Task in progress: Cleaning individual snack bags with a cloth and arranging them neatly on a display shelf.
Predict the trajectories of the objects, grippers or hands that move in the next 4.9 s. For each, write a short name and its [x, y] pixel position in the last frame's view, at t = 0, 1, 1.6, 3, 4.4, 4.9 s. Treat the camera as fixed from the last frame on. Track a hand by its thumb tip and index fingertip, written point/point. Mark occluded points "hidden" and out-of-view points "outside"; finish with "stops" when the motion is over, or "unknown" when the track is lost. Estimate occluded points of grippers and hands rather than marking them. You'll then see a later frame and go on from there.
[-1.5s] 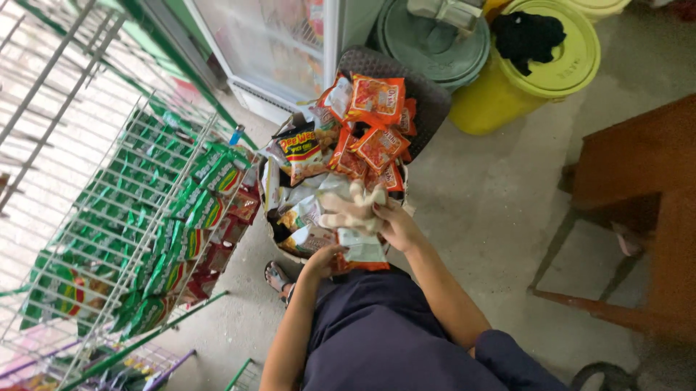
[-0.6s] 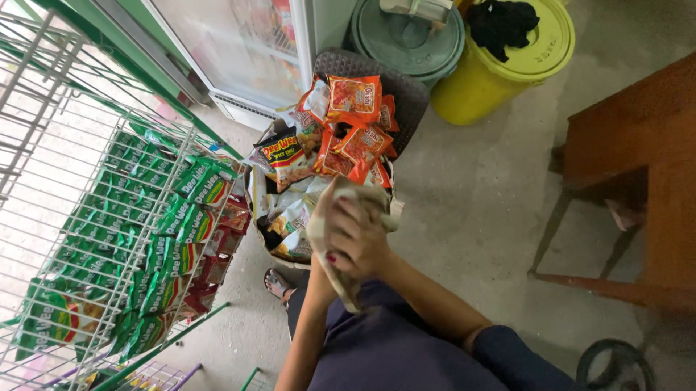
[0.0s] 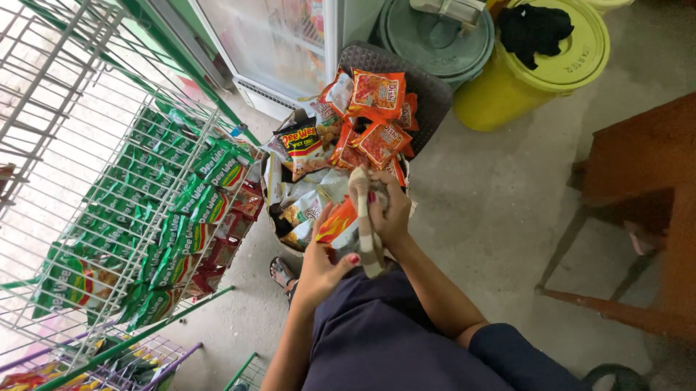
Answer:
orange Oishi snack bag: [339, 226] [346, 243] [315, 216] [324, 219] [321, 205] [338, 207]
beige checkered cloth: [365, 223] [373, 227] [331, 217] [342, 236] [339, 207] [353, 219]
left hand: [364, 249]/[333, 200] [329, 255]/[324, 217] [309, 243]/[308, 212] [349, 238]/[312, 205] [332, 226]/[316, 195] [351, 238]/[332, 201]
right hand: [371, 196]/[371, 179] [372, 179]/[364, 174] [327, 214]/[318, 178] [316, 220]/[314, 168] [341, 209]/[337, 179] [369, 204]/[359, 175]

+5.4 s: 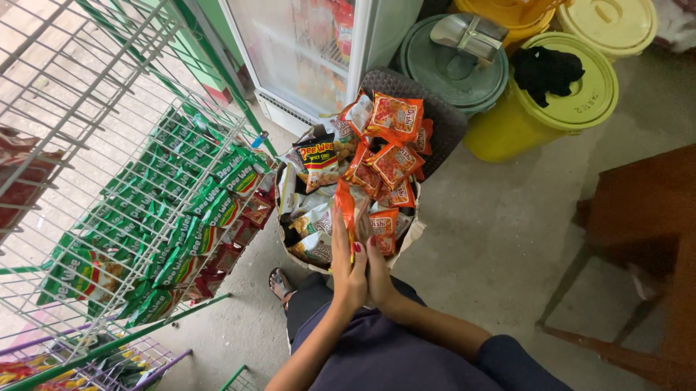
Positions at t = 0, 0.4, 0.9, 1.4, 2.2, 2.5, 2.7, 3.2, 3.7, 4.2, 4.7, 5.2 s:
orange Oishi snack bag: [346, 214] [361, 253] [369, 247] [345, 258] [349, 254] [337, 263] [333, 263] [337, 272] [339, 282] [329, 276] [306, 255] [338, 258]
beige checkered cloth: [362, 222] [358, 208] [367, 213] [355, 237] [362, 244] [375, 219] [384, 231] [375, 239] [334, 269] [335, 244] [393, 209] [339, 222]
left hand: [359, 243]/[343, 208] [342, 240]/[361, 218] [359, 270]/[347, 222] [360, 276]/[344, 227] [357, 271]/[352, 237] [359, 272]/[345, 234] [347, 279]/[345, 243] [356, 284]/[350, 262] [347, 272]/[347, 266] [315, 259]/[320, 268] [302, 252]/[278, 235] [353, 273]/[342, 236]
right hand: [374, 205]/[364, 186] [365, 203]/[360, 206] [373, 192]/[380, 218] [347, 201]/[348, 223] [353, 211]/[363, 227] [327, 241]/[341, 249] [332, 237]/[342, 248] [327, 250]/[339, 258] [337, 260]/[328, 261] [351, 251]/[353, 224] [382, 227]/[395, 226] [339, 229]/[338, 221]

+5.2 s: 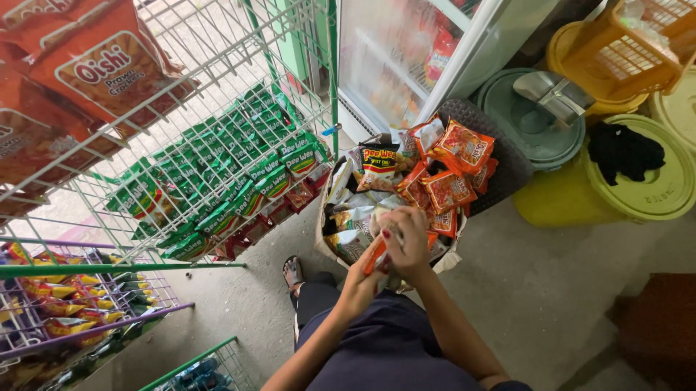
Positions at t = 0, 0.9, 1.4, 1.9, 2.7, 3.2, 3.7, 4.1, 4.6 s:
orange Oishi snack bag: [375, 255] [375, 258] [367, 235] [363, 241] [366, 255] [382, 268] [375, 254] [364, 237] [365, 207]
beige checkered cloth: [385, 223] [399, 231] [378, 255] [382, 231] [387, 232] [402, 216] [392, 294] [379, 254] [392, 245]
left hand: [384, 274]/[386, 236] [381, 261]/[384, 232] [366, 236]/[374, 222] [361, 239]/[369, 217] [370, 247]/[381, 231] [348, 232]/[361, 237] [360, 244]/[357, 225] [344, 234]/[361, 232] [342, 211]/[356, 208]
right hand: [384, 229]/[384, 221] [394, 216]/[394, 219] [372, 226]/[374, 231] [367, 222]/[374, 227] [382, 233]/[385, 215] [411, 212]/[407, 210] [393, 234]/[389, 228] [372, 246]/[372, 225] [347, 232]/[352, 207]

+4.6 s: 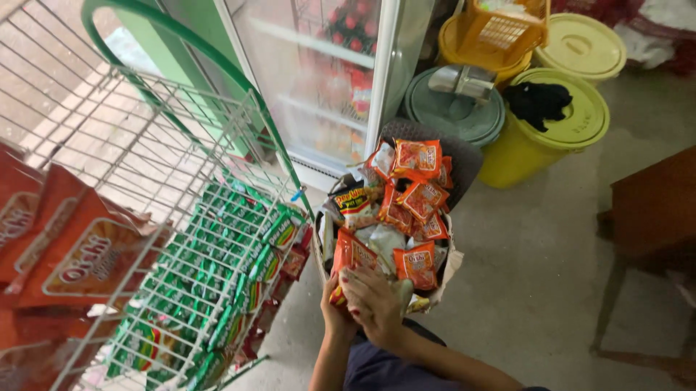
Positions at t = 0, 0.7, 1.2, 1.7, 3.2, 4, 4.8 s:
orange Oishi snack bag: [352, 264] [313, 272] [313, 270] [341, 302] [338, 281] [349, 302] [329, 270]
beige checkered cloth: [396, 293] [331, 286] [342, 292] [362, 301] [367, 277] [385, 279] [360, 282]
left hand: [333, 278]/[344, 269] [306, 284]/[311, 256] [297, 288]/[313, 286] [328, 300]/[343, 297] [328, 292]/[340, 282] [344, 304]/[350, 273] [334, 291]/[325, 277]
right hand: [352, 302]/[344, 277] [325, 281]/[327, 253] [299, 329]/[287, 308] [345, 305]/[342, 285] [350, 296]/[353, 266] [354, 265]/[360, 259] [388, 252]/[378, 246]

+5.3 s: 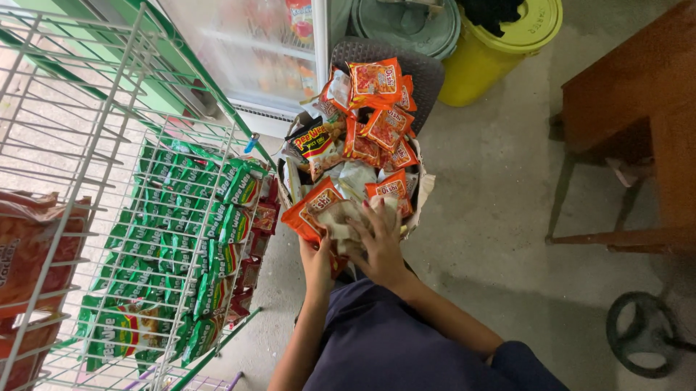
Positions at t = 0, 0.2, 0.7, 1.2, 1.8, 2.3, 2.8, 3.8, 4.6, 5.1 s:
orange Oishi snack bag: [318, 220] [319, 225] [335, 237] [325, 228] [319, 233] [315, 235] [325, 250] [331, 230] [334, 239] [316, 225]
beige checkered cloth: [350, 224] [349, 214] [363, 212] [353, 228] [329, 234] [341, 222] [346, 227] [339, 243] [351, 205] [373, 215]
left hand: [328, 236]/[314, 222] [334, 241]/[321, 225] [342, 252]/[333, 236] [335, 243]/[319, 225] [346, 249]/[310, 211] [335, 255]/[304, 223] [355, 254]/[325, 225] [343, 240]/[324, 217] [347, 252]/[329, 224] [312, 241]/[300, 232]
right hand: [342, 253]/[348, 219] [345, 242]/[351, 203] [352, 223]/[350, 198] [345, 235]/[344, 221] [325, 248]/[316, 236] [332, 235]/[328, 223] [340, 234]/[338, 218] [334, 240]/[333, 232] [346, 207]/[350, 202] [385, 190]/[384, 198]

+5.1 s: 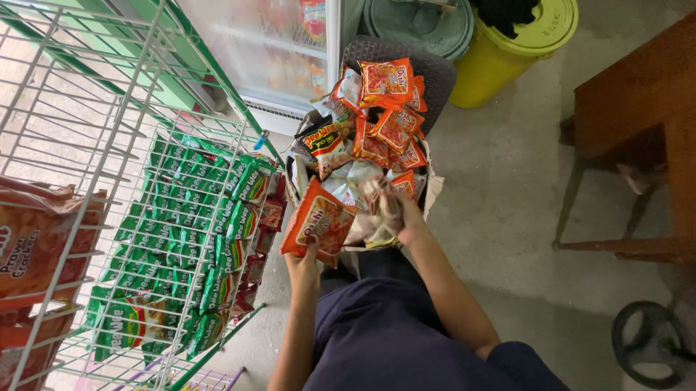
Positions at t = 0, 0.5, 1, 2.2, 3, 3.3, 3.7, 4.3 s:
orange Oishi snack bag: [320, 224] [361, 229] [354, 241] [325, 234] [353, 248] [372, 247] [385, 259] [385, 292]
beige checkered cloth: [376, 215] [406, 207] [400, 215] [350, 211] [392, 183] stops
left hand: [316, 239]/[304, 230] [324, 287]/[346, 221] [359, 276]/[350, 227] [342, 239]/[331, 225] [323, 252]/[331, 249] [340, 255]/[347, 247] [352, 275]/[372, 269] [362, 289]/[369, 292]
right hand: [390, 190]/[388, 198] [388, 214]/[390, 195] [383, 243]/[381, 218] [347, 229]/[341, 209] [362, 216]/[356, 214] [381, 210]/[379, 214] [392, 215]/[396, 223] [392, 281]/[362, 255]

